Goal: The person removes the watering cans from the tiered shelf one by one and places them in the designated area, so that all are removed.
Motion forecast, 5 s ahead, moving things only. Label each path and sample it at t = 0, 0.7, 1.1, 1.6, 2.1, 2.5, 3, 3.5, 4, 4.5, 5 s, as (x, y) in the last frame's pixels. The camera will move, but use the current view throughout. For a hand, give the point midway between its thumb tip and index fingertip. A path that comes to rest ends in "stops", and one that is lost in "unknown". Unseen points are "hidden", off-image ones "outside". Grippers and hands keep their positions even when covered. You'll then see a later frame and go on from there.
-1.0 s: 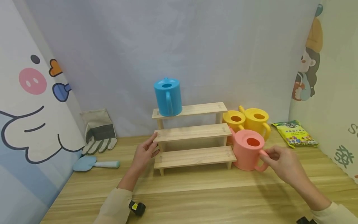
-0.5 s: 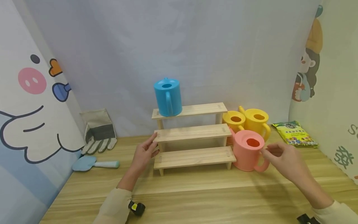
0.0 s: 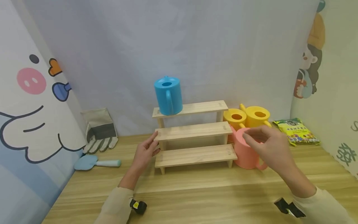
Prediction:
blue watering can: (169, 96) (169, 96) (169, 96) (169, 96) (168, 96) (168, 95) (169, 96) (170, 97) (169, 97) (182, 92) (214, 90)
right hand: (238, 133) (202, 129) (178, 112) (168, 101) (165, 99) (170, 96) (170, 93) (174, 93) (174, 95) (188, 90) (220, 91)

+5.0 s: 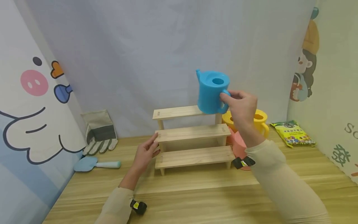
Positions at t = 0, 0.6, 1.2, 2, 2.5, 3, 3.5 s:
blue watering can: (213, 93) (249, 97) (270, 112) (279, 126) (279, 136) (277, 143) (276, 146)
right hand: (219, 93) (254, 102) (272, 120) (283, 136) (284, 144) (280, 150) (277, 153)

